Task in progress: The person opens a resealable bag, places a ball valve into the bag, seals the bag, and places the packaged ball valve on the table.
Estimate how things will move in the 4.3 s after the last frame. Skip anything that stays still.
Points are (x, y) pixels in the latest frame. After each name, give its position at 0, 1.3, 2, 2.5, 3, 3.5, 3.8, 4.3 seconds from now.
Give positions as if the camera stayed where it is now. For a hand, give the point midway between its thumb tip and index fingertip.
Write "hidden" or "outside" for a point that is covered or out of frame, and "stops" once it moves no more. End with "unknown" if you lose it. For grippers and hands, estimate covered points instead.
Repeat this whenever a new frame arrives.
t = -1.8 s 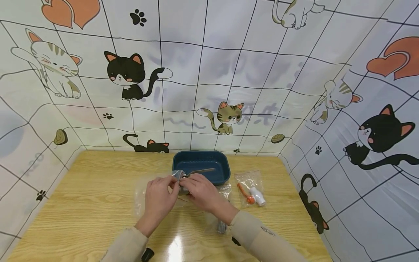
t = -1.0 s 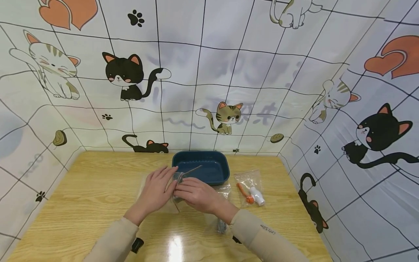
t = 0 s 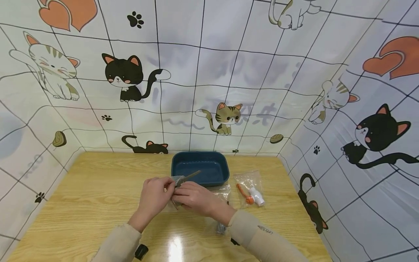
clear resealable plastic bag: (168, 195) (170, 195) (174, 194) (174, 193) (178, 197) (182, 196) stops
metal ball valve with lever handle: (177, 188) (175, 193) (174, 204) (172, 204) (178, 206) (181, 204) stops
left hand: (177, 185) (177, 182) (175, 180) (173, 177) (170, 176) (169, 184) (170, 185) (165, 184)
right hand: (177, 200) (178, 204) (182, 204) (178, 203) (183, 194) (196, 185) (197, 184) (197, 179)

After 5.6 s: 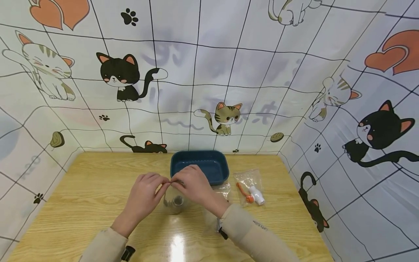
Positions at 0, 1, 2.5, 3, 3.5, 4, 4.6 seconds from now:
left hand: (171, 185) (168, 187) (166, 189) (164, 188) (161, 189) stops
right hand: (172, 184) (170, 185) (171, 186) (170, 185) (171, 186) (164, 188) (163, 188)

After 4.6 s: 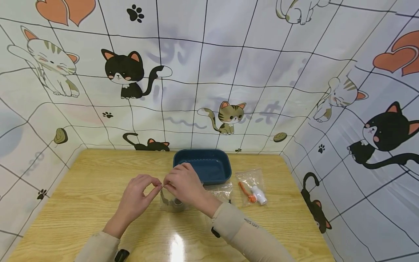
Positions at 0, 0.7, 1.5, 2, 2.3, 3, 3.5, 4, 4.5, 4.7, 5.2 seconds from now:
clear resealable plastic bag: (175, 199) (176, 199) (176, 199) (176, 199) (176, 199) (175, 200) (176, 199) (178, 198) (179, 197) (180, 196) (184, 197)
left hand: (162, 187) (163, 187) (163, 188) (163, 187) (163, 187) (162, 187) (164, 187) (165, 187) (169, 186) (168, 186) (191, 184)
right hand: (167, 186) (167, 184) (166, 185) (167, 186) (166, 185) (167, 186) (169, 187) (177, 186) (188, 185) (196, 184) (197, 184)

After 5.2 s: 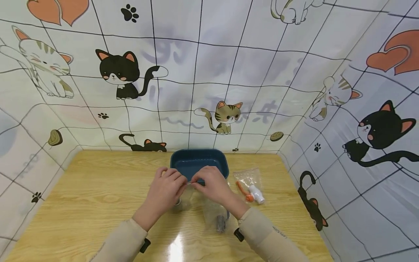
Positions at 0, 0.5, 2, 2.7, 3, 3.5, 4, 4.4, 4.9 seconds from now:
left hand: (188, 184) (192, 183) (184, 184) (180, 184) (180, 184) (177, 184) (175, 185) (172, 185) (169, 186)
right hand: (194, 184) (193, 184) (188, 184) (185, 184) (183, 184) (181, 184) (179, 184) (177, 185) (174, 185)

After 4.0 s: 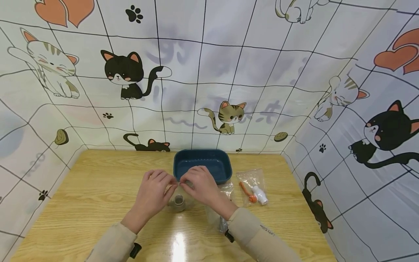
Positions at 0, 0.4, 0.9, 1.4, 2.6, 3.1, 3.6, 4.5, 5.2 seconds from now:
left hand: (178, 185) (176, 185) (173, 186) (169, 187) (163, 188) stops
right hand: (182, 184) (180, 185) (177, 184) (175, 185) (168, 185) (164, 185) (172, 185) (202, 183) (190, 183)

